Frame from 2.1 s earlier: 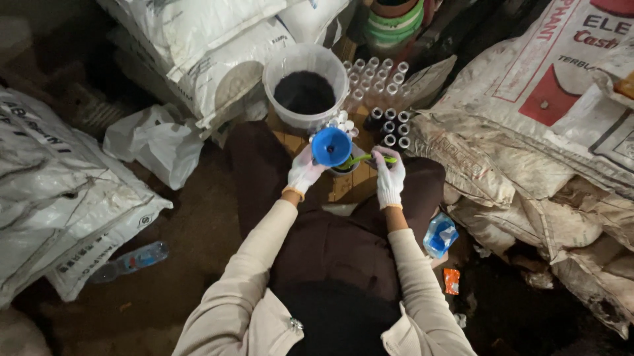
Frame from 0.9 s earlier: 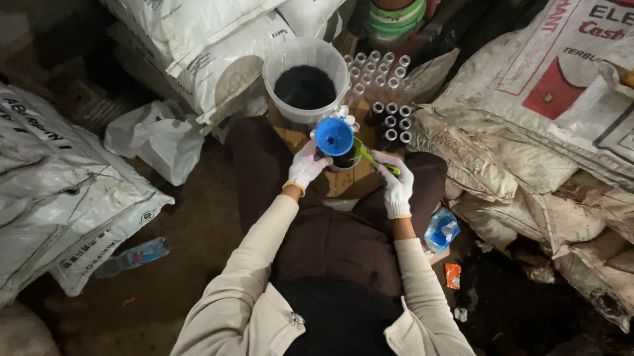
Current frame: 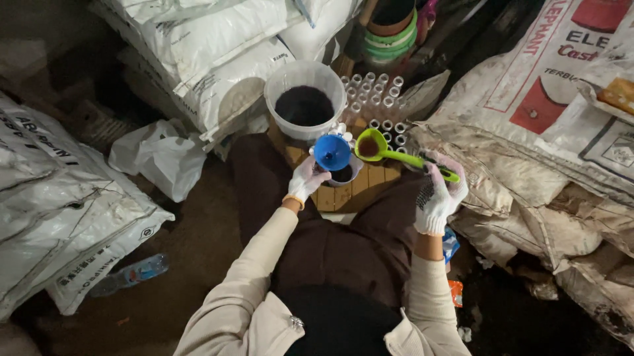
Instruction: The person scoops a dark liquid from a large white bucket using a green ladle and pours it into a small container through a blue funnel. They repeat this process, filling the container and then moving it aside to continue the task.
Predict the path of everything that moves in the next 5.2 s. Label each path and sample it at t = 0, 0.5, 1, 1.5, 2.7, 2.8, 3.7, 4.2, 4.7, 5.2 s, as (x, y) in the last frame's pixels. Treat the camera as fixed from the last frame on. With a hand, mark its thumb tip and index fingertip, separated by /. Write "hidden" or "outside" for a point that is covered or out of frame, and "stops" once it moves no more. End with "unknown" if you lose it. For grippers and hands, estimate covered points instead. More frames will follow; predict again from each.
green ladle: (394, 155) (368, 158) (353, 148) (356, 152) (380, 162) (367, 167) (356, 173) stops
right hand: (428, 164)/(435, 160) (395, 174)/(397, 166) (369, 172)/(371, 162) (374, 182)/(373, 174) (401, 164)/(406, 158) (385, 164)/(390, 159) (364, 174)/(369, 167) (361, 172)/(367, 165) stops

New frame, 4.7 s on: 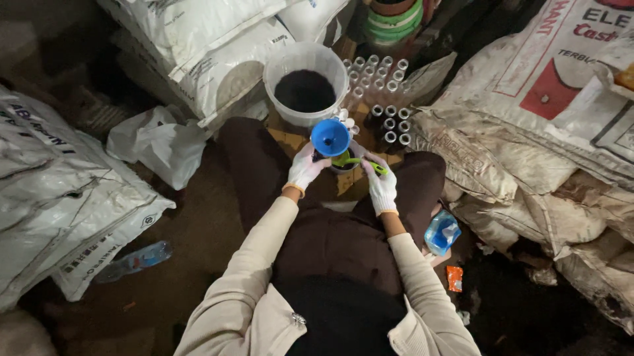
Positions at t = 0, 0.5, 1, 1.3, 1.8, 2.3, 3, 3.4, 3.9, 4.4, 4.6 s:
green ladle: (355, 160) (355, 162) (358, 160) (357, 162) (374, 163) (389, 146) (360, 153) (354, 152) (387, 150) (354, 164) (355, 164)
right hand: (363, 161)/(368, 154) (360, 162)/(365, 154) (363, 162)/(367, 155) (364, 164)/(368, 156) (395, 159)/(392, 156) (415, 157)/(415, 149) (375, 194)/(371, 175) (369, 193)/(361, 176) (401, 162)/(406, 155) (362, 164)/(366, 156) (362, 165)/(367, 157)

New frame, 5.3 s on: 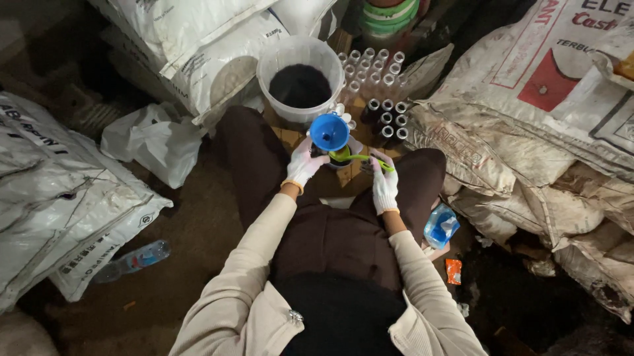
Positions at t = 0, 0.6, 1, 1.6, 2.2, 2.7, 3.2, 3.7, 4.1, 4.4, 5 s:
green ladle: (358, 156) (357, 157) (357, 157) (358, 156) (381, 156) (388, 139) (373, 137) (356, 137) (361, 143) (378, 146) (351, 161)
right hand: (368, 158)/(370, 152) (369, 159)/(372, 152) (369, 159)/(371, 152) (368, 159)/(370, 152) (402, 153)/(401, 150) (402, 153)/(408, 145) (381, 163)/(381, 152) (368, 171)/(362, 160) (377, 172)/(368, 164) (383, 154)/(388, 144) (357, 162)/(359, 154)

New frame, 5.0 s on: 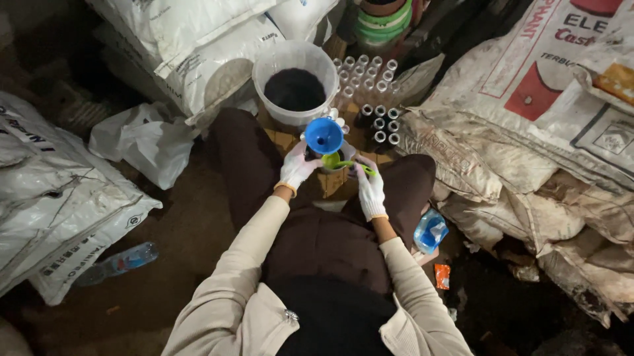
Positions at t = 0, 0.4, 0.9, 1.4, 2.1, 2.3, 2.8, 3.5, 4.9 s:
green ladle: (346, 163) (347, 162) (350, 160) (352, 161) (351, 160) (352, 160) (388, 145) (346, 154) (380, 147)
right hand: (352, 165)/(353, 156) (355, 162)/(358, 155) (357, 162)/(359, 155) (361, 162)/(363, 155) (358, 162)/(361, 154) (365, 162)/(366, 154) (413, 154)/(412, 151) (363, 188)/(359, 176) (407, 151)/(403, 148)

